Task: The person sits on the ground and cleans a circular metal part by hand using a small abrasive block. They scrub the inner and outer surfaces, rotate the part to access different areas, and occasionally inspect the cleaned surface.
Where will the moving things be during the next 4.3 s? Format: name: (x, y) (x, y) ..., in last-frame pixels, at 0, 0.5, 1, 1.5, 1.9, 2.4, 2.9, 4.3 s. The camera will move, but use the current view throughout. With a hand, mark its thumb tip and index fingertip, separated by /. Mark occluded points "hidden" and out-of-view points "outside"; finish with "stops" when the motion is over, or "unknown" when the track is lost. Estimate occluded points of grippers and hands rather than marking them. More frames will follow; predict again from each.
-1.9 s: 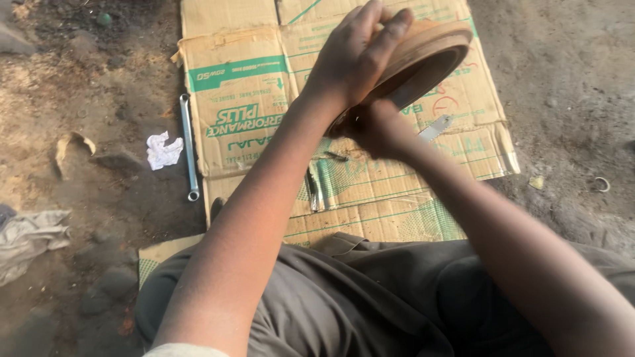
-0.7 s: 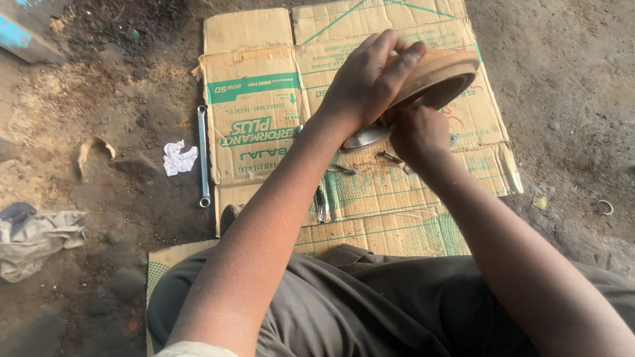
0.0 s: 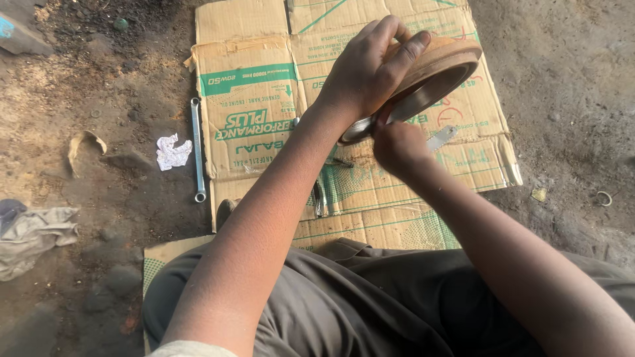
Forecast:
rusty round brake drum: (412, 87) (413, 90) (409, 91) (413, 87) (402, 98) (406, 84) (400, 88) (405, 78)
small brown abrasive piece: hidden (396, 106) (364, 121) (343, 139) (402, 109) (339, 167) (330, 167) (412, 126)
left hand: (421, 45)/(401, 50) (419, 41)/(398, 49) (415, 47)/(394, 49) (430, 84)/(394, 45) (424, 78)/(384, 36) (420, 81)/(376, 34) (429, 76)/(388, 27) (405, 65)/(414, 15)
right hand: (376, 140)/(373, 140) (401, 144)/(401, 111) (379, 168)/(365, 140) (360, 171)/(344, 136) (415, 138)/(402, 101) (376, 179)/(366, 172) (313, 192)/(311, 170) (413, 129)/(419, 129)

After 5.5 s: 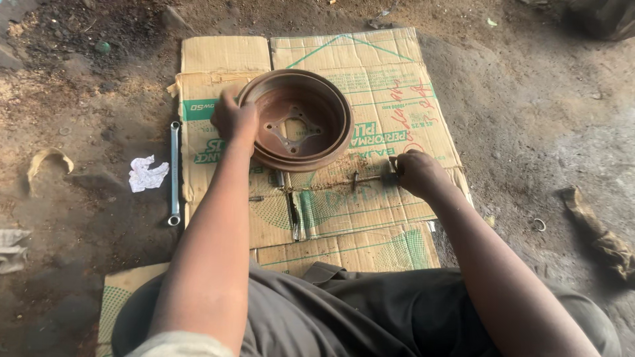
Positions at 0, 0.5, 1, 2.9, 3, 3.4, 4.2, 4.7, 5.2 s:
small brown abrasive piece: (394, 165) (375, 153) (354, 158) hidden hidden (361, 92) (380, 97) (378, 99) (359, 106)
left hand: (256, 101)/(240, 92) (372, 165)/(370, 151) (352, 156)/(351, 157) (297, 43)/(297, 52) (313, 44)/(313, 59) (356, 87)/(344, 96) (376, 99)/(375, 90) (366, 102)/(366, 105) (357, 101)/(353, 109)
right hand: (384, 178)/(400, 173) (376, 162)/(371, 157) (351, 168)/(356, 179) (279, 229)/(270, 219) (288, 201)/(282, 200) (367, 103)/(365, 72) (378, 95)/(379, 80) (388, 108)/(380, 96) (366, 111)/(356, 110)

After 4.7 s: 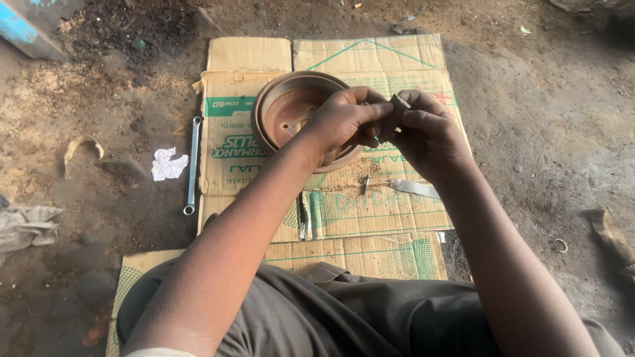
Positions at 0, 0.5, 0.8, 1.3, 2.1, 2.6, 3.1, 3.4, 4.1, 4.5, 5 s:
rusty round brake drum: (306, 119) (306, 119) (306, 119) (308, 125) (381, 126) (386, 127) (384, 125) (390, 117) (382, 134) (352, 126) (377, 115)
small brown abrasive piece: (397, 105) (378, 111) (376, 114) (377, 118) (383, 156) (384, 153) (372, 158) (364, 162) (345, 170) (362, 153) (363, 152)
left hand: (385, 107)/(385, 110) (376, 106)/(372, 113) (355, 88)/(334, 81) (264, 119)/(249, 109) (360, 121)/(374, 92) (366, 118)/(378, 79) (355, 124)/(371, 88) (361, 116)/(373, 81) (415, 98)/(411, 95) (337, 101)/(347, 61) (365, 102)/(383, 78)
right hand: (407, 115)/(399, 102) (384, 117)/(375, 115) (385, 118)/(382, 121) (387, 126)/(378, 115) (384, 161)/(371, 151) (378, 168)/(366, 156) (384, 180)/(363, 162) (341, 186)/(333, 168) (342, 191)/(341, 176) (349, 190)/(354, 162) (338, 183)/(333, 158)

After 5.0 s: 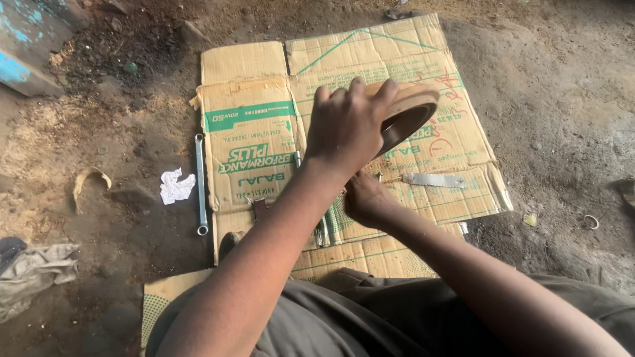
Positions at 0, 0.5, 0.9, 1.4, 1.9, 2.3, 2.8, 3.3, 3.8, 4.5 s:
rusty round brake drum: (389, 124) (391, 125) (389, 126) (374, 130) (373, 123) (376, 122) (371, 130) (369, 128) (383, 129) (373, 135)
small brown abrasive piece: (374, 157) (375, 155) (375, 153) hidden hidden hidden (375, 157) hidden hidden (330, 184)
left hand: (374, 111)/(392, 83) (370, 98)/(389, 68) (368, 101)/(385, 69) (358, 111)/(358, 72) (347, 109)/(345, 81) (353, 112)/(351, 71) (347, 111)/(341, 60) (339, 116)/(360, 65) (363, 123)/(377, 82) (400, 125)/(383, 69)
right hand: (351, 195)/(342, 168) (359, 195)/(360, 164) (390, 183)/(380, 162) (362, 193)/(356, 168) (349, 208)/(328, 179) (363, 174)/(347, 150) (381, 171)/(377, 162) (316, 209)/(307, 196) (329, 190)/(331, 188) (334, 215)/(323, 181)

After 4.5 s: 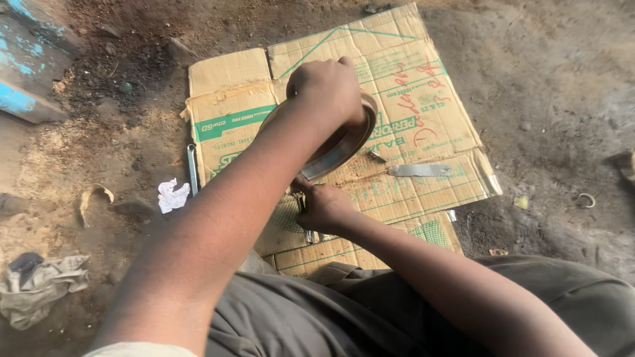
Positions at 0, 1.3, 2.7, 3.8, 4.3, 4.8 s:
rusty round brake drum: (327, 137) (330, 125) (362, 113) (287, 154) (304, 150) (340, 96)
small brown abrasive piece: (299, 185) (342, 158) hidden (293, 147) (364, 102) (364, 138)
left hand: (350, 126)/(333, 72) (304, 110)/(308, 81) (365, 106)/(341, 74) (296, 122)/(278, 138) (268, 142)/(221, 130) (324, 82)/(337, 55)
right hand: (303, 216)/(293, 183) (363, 175)/(346, 149) (293, 172)/(304, 135) (289, 149)/(289, 123) (363, 107)/(365, 113) (385, 121)/(371, 114)

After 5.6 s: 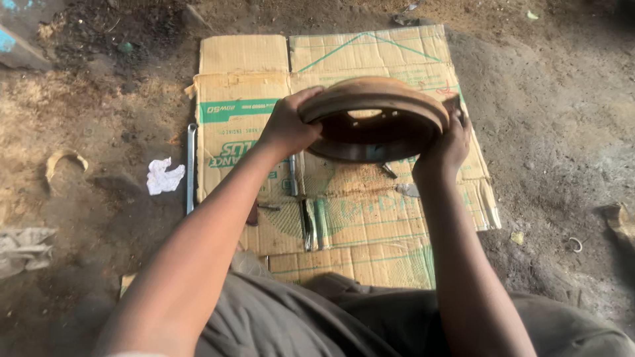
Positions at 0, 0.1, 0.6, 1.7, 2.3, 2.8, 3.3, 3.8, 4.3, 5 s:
rusty round brake drum: (373, 120) (379, 121) (373, 135) (367, 120) (390, 85) (360, 75) (374, 123) (362, 127) stops
small brown abrasive piece: (452, 104) (472, 104) (448, 111) (458, 100) hidden hidden (452, 103) (440, 85) (392, 125) (329, 157)
left hand: (318, 128)/(324, 92) (321, 117)/(326, 79) (317, 141)/(325, 104) (315, 128)/(319, 99) (318, 97)/(319, 82) (295, 103)/(298, 70) (328, 132)/(333, 92) (339, 120)/(349, 75) (349, 113)/(347, 74) (352, 115)/(345, 77)
right hand: (460, 114)/(454, 104) (481, 113)/(470, 96) (454, 124)/(451, 106) (464, 111)/(450, 116) (509, 89)/(492, 82) (519, 81)/(504, 61) (464, 111)/(456, 114) (451, 93)/(442, 86) (395, 136)/(396, 127) (335, 162)/(339, 167)

